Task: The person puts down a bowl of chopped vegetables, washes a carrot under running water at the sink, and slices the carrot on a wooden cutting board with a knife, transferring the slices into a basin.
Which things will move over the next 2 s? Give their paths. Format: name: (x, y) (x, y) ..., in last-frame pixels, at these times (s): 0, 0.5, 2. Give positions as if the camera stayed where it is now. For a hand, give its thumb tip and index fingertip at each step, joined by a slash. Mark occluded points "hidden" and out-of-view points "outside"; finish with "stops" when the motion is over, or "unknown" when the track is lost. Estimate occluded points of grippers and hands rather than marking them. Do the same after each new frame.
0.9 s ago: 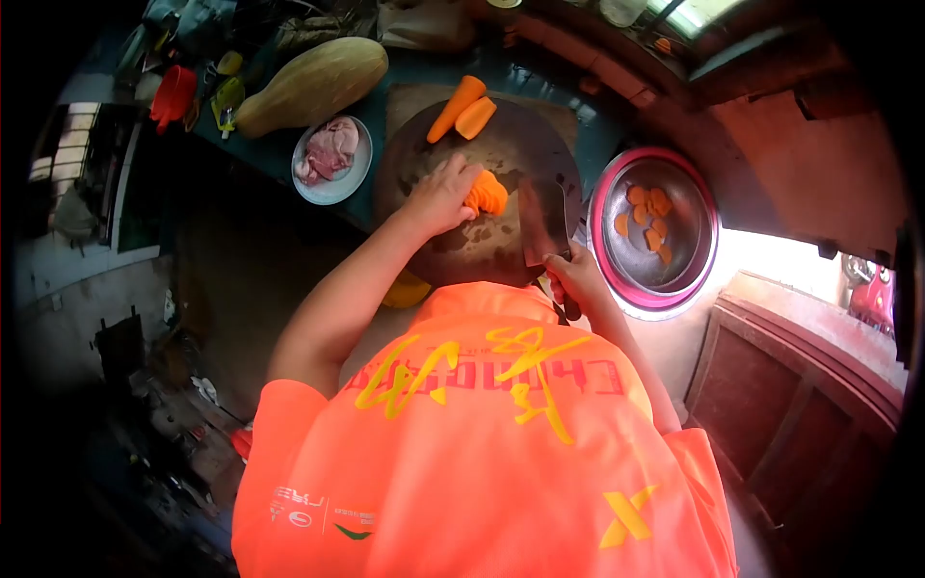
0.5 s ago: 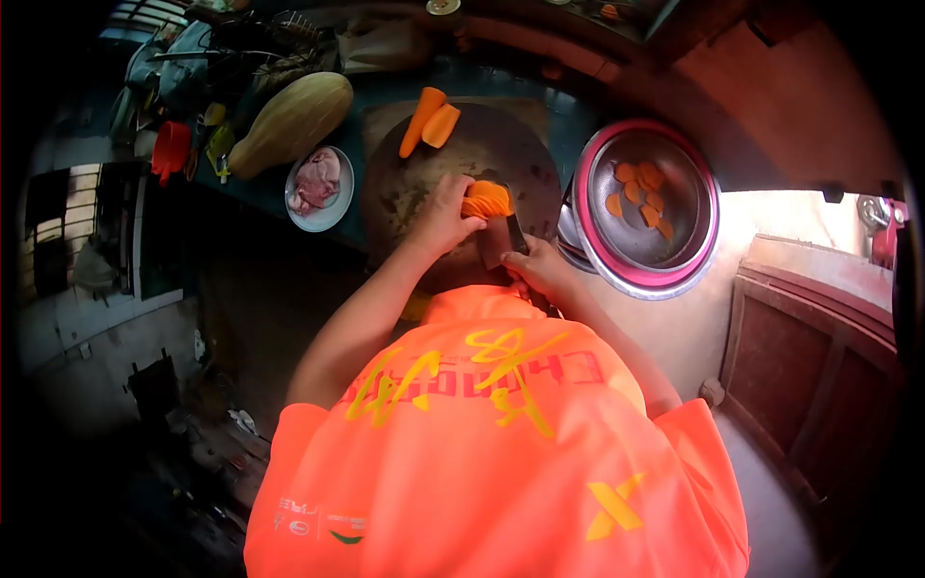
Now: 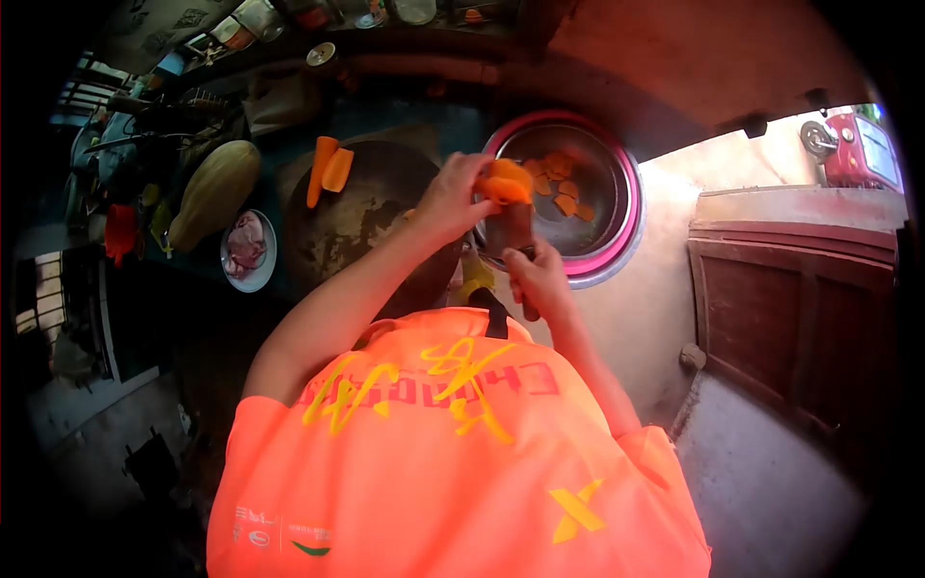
cleaver knife: (510, 236) (585, 232) (545, 223)
bunch of carrot slices: (506, 182) (550, 187) (550, 187)
left hand: (490, 201)/(489, 160) (361, 206)/(362, 198) (418, 225)/(424, 206)
right hand: (507, 251)/(510, 250) (571, 247)/(575, 257) (530, 249)/(535, 254)

